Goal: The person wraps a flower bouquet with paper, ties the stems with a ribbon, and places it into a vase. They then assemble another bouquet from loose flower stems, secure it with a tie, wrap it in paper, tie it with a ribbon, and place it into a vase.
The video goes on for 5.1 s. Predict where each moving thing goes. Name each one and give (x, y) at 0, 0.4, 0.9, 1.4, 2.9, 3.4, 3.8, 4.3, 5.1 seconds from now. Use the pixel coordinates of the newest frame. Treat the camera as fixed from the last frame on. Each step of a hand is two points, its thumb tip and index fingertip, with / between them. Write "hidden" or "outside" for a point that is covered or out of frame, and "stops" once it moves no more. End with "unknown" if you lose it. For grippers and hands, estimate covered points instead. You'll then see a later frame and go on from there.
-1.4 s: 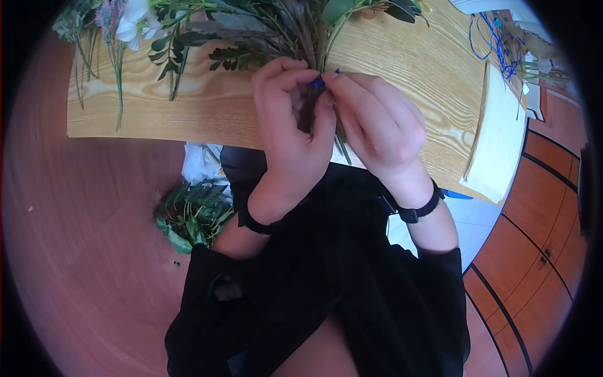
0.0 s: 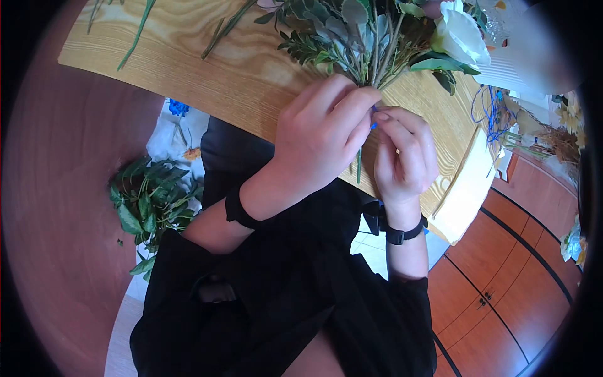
bouquet of white and purple flowers: (372, 42) (379, 42) (381, 39) (384, 49) (384, 49) (384, 49) (391, 48) (422, 28) (450, 33)
short blue ribbon tie: (374, 118) (370, 116) (371, 112) (370, 109) (366, 111) (366, 111) (367, 111) (373, 110) (390, 89)
left hand: (359, 107)/(370, 95) (364, 112)/(369, 104) (362, 108)/(361, 102) (343, 100)/(339, 97) (333, 98)/(330, 98) (336, 101)/(334, 98) (358, 133)/(357, 118) (377, 123)/(371, 106) (398, 102)/(395, 81)
right hand: (379, 122)/(385, 115) (379, 126)/(384, 117) (382, 120)/(389, 112) (394, 117)/(398, 117) (391, 117)/(386, 114) (393, 116)/(388, 108) (372, 151)/(375, 139) (368, 173)/(374, 146) (411, 194)/(413, 181)

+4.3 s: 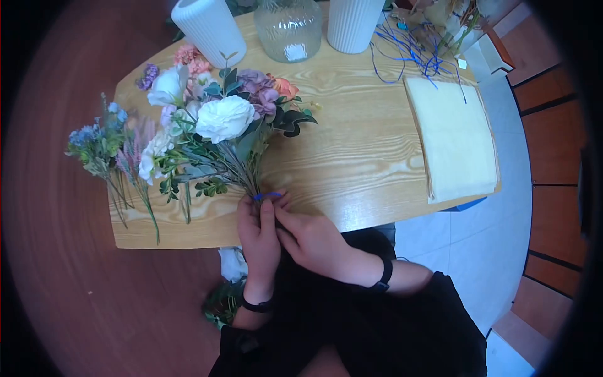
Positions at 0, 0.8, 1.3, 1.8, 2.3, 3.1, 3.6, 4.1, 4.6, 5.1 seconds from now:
bouquet of white and purple flowers: (226, 134) (249, 99) (243, 102) (258, 105) (253, 106) stops
short blue ribbon tie: (259, 197) (258, 176) (254, 172) stops
pale yellow wrapping paper sheet: (454, 137) (454, 137) (454, 137) (454, 137) (454, 137) (454, 137) (452, 137) (429, 151) (409, 160) (449, 157)
left hand: (269, 201)/(265, 190) (265, 179)/(257, 167) (257, 176)/(250, 166) (263, 175)/(241, 161) (267, 179)/(242, 166) (311, 210)/(312, 195) (356, 214)/(360, 203) (358, 173)/(361, 158) (374, 208)/(375, 183) (381, 200)/(369, 164)
right hand: (279, 235)/(275, 217) (339, 219)/(333, 210) (338, 219)/(331, 210) (415, 193)/(416, 180) (449, 165)/(453, 157) (445, 173)/(449, 164) (458, 172)/(462, 170) (450, 206)/(455, 201) (461, 140)/(467, 134) (519, 174)/(512, 162)

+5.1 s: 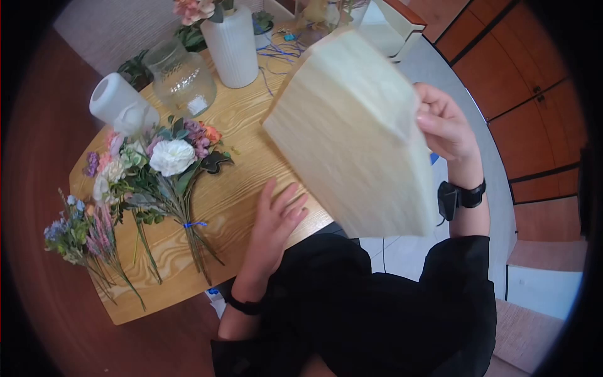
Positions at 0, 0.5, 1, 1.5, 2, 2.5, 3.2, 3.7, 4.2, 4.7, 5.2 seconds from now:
pale yellow wrapping paper sheet: (353, 141) (301, 149) (287, 173) (307, 226) (327, 228) (303, 211) (309, 198) (364, 177) (345, 138) (343, 147) (344, 151)
pale yellow wrapping paper sheet: hidden (379, 186) (381, 191) (357, 139) (357, 139) (351, 139) (342, 121) (342, 121) hidden hidden hidden
left hand: (294, 210)/(279, 181) (250, 212)/(255, 205) (230, 232)/(205, 210) (233, 268)/(219, 267) (238, 240)/(233, 234) (242, 230)/(232, 220) (232, 246)/(223, 247) (240, 226)/(239, 215) (332, 205)/(328, 177) (342, 211)/(334, 175) (338, 212)/(334, 180)
right hand: (417, 123)/(405, 116) (385, 133)/(376, 120) (378, 162)/(370, 133) (381, 204)/(384, 197) (390, 166)/(386, 165) (394, 120)/(402, 112) (389, 134)/(389, 128) (418, 169)/(429, 175) (403, 130)/(414, 139) (400, 137)/(413, 136) (391, 126)/(395, 125)

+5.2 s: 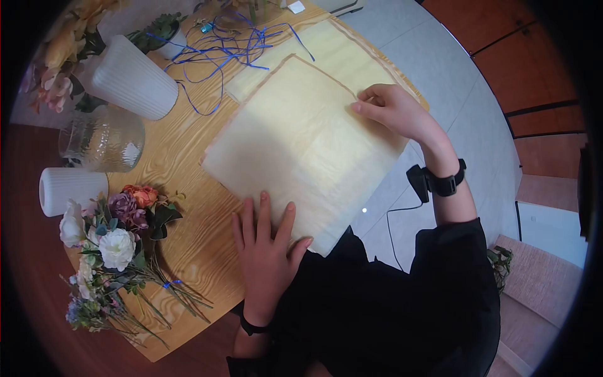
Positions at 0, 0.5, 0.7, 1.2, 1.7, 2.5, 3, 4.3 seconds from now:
pale yellow wrapping paper sheet: (303, 153) (305, 152) (303, 152) (305, 98) (324, 84) (380, 77) (453, 53) (420, 79)
pale yellow wrapping paper sheet: hidden (303, 154) (300, 154) (308, 99) (325, 87) (376, 80) (451, 57) (416, 84)
pale yellow wrapping paper sheet: (344, 52) (344, 52) (344, 52) (344, 52) (344, 52) (322, 135) (325, 132) (237, 161)
left hand: (307, 239)/(292, 206) (306, 242)/(291, 212) (306, 242)/(290, 213) (257, 243)/(238, 221) (320, 233)/(316, 208) (299, 197)/(291, 188) (334, 231)/(326, 232) (122, 374)/(104, 340)
right hand: (356, 110)/(364, 102) (343, 106)/(349, 97) (340, 107)/(340, 104) (398, 3)/outside (376, 43)/(363, 42) (421, 47)/(409, 39) (389, 4)/outside (422, 41)/(407, 29)

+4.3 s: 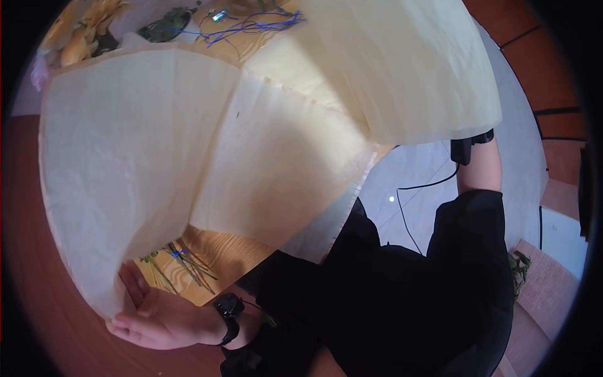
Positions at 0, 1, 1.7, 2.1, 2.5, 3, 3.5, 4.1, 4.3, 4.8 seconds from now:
pale yellow wrapping paper sheet: (415, 66) (328, 88) (338, 68) stops
pale yellow wrapping paper sheet: (415, 71) (327, 93) hidden hidden hidden hidden hidden hidden hidden hidden
pale yellow wrapping paper sheet: (198, 160) (138, 299) (136, 295) (156, 287) (139, 288) (243, 202) (226, 214) (250, 247) (264, 264) (231, 255)
left hand: (116, 318)/(108, 292) (105, 373)/(90, 351) (76, 347)/(71, 329) (75, 329)/(73, 318) outside (177, 295)/(167, 284) (194, 280)/(191, 261) (197, 314)/(191, 300) (198, 320)/(198, 314) (180, 325)/(168, 307)
right hand: (416, 24)/(402, 13) (366, 46)/(353, 29) (223, 285)/(222, 272) (223, 270)/(223, 265) (231, 213)/(222, 215) (256, 151)/(237, 151) (261, 157)/(234, 163) (291, 235)/(268, 224) (303, 240)/(280, 244) (249, 257)/(232, 230)

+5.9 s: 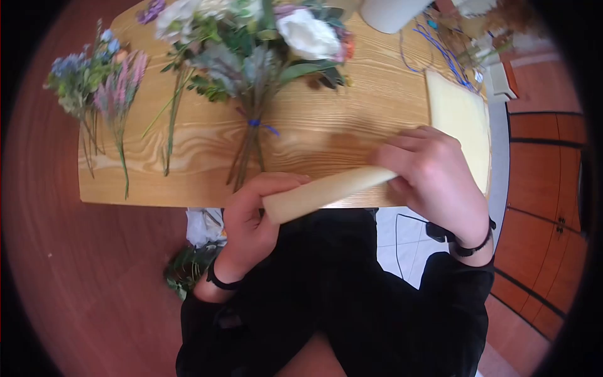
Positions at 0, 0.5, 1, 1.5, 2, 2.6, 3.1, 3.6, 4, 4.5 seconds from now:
bouquet of white and purple flowers: (259, 61) (259, 61) (259, 61) (259, 61) (259, 61) (245, 62) (249, 59) (259, 65) (261, 65) (255, 56)
short blue ribbon tie: (254, 123) (254, 123) (254, 123) (254, 123) (254, 123) (251, 121) (276, 120) (283, 132) (284, 136) (295, 130)
pale yellow wrapping paper sheet: (325, 191) (267, 115) (236, 134) (197, 207) (185, 213) (179, 203) (188, 201) (215, 180) (200, 168) (166, 134)
left hand: (286, 198)/(293, 183) (242, 190)/(235, 150) (205, 186)/(208, 176) (158, 215)/(149, 206) (170, 207)/(169, 200) (159, 178)/(154, 180) (186, 168)/(184, 159) (228, 139)/(228, 130) (201, 137)/(192, 131) (163, 106)/(157, 82)
right hand: (401, 171)/(385, 159) (291, 159)/(288, 140) (250, 179)/(245, 160) (247, 218)/(245, 215) (238, 220)/(232, 216) (258, 120)/(266, 125) (265, 134)/(259, 121) (279, 169)/(280, 129) (277, 173)/(276, 138) (293, 169)/(286, 135)

